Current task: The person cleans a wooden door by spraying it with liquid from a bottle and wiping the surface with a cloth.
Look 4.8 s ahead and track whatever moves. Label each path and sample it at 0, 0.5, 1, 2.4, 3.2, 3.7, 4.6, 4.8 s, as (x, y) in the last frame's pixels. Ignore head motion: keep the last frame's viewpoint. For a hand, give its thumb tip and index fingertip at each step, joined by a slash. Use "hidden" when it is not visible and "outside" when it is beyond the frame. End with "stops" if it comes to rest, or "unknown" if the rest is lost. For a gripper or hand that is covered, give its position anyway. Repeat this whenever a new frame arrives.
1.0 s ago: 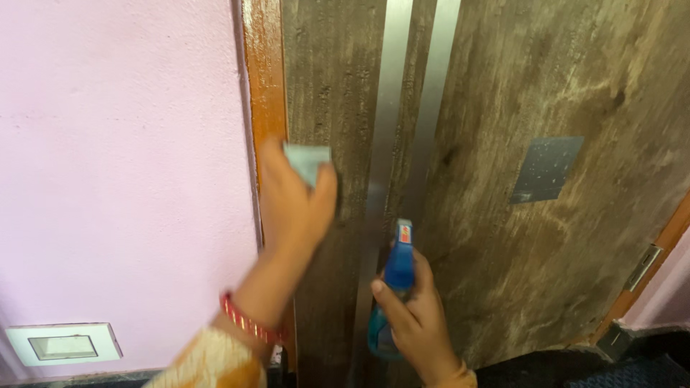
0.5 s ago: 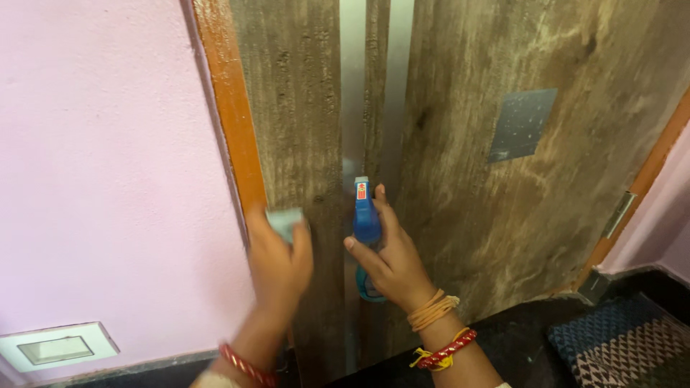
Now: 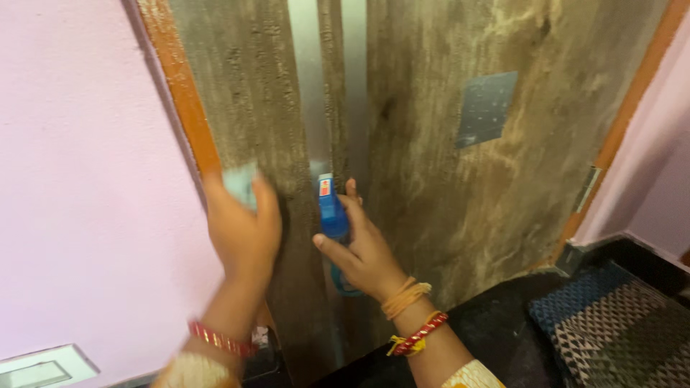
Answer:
blue spray bottle: (337, 232) (340, 240) (346, 240) (355, 256) (374, 169) (369, 165) (294, 177) (293, 178)
pale green cloth: (241, 186) outside outside outside (283, 79) (254, 27) (265, 100) (262, 106)
left hand: (258, 177)/(226, 165) (249, 25)/outside (302, 82)/outside (345, 40)/outside (332, 133)/(315, 59) (301, 60)/outside (296, 129)/(300, 115) (292, 136)/(291, 115)
right hand: (320, 239)/(336, 194) (324, 241)/(337, 196) (330, 243)/(340, 198) (343, 255)/(351, 210) (362, 166)/(372, 123) (354, 155)/(362, 117) (317, 119)/(306, 133) (316, 120)/(318, 119)

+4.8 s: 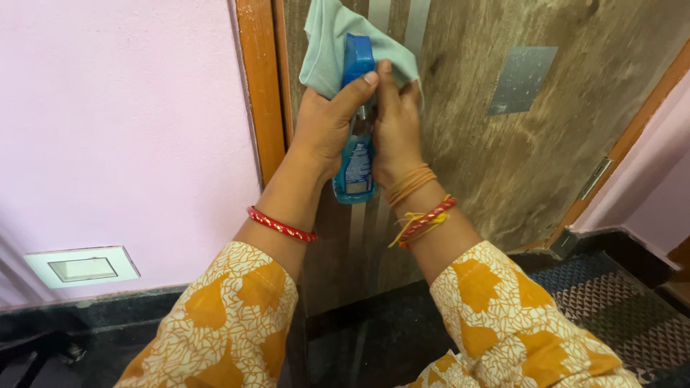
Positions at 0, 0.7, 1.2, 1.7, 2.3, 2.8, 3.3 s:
blue spray bottle: (357, 124) (328, 122) (286, 143) (291, 155) (284, 152) stops
pale green cloth: (347, 48) (334, 45) (407, 39) (430, 67) (437, 36) (453, 44) (457, 91)
left hand: (372, 80)/(369, 62) (341, 54)/(321, 79) (306, 109)/(259, 98) (308, 116)/(288, 115) (310, 117)/(288, 124) stops
right hand: (388, 71)/(384, 71) (356, 74)/(370, 67) (386, 68)/(419, 21) (397, 71)/(451, 43) (412, 61)/(448, 24) (441, 40)/(464, 11) (424, 106)/(463, 76)

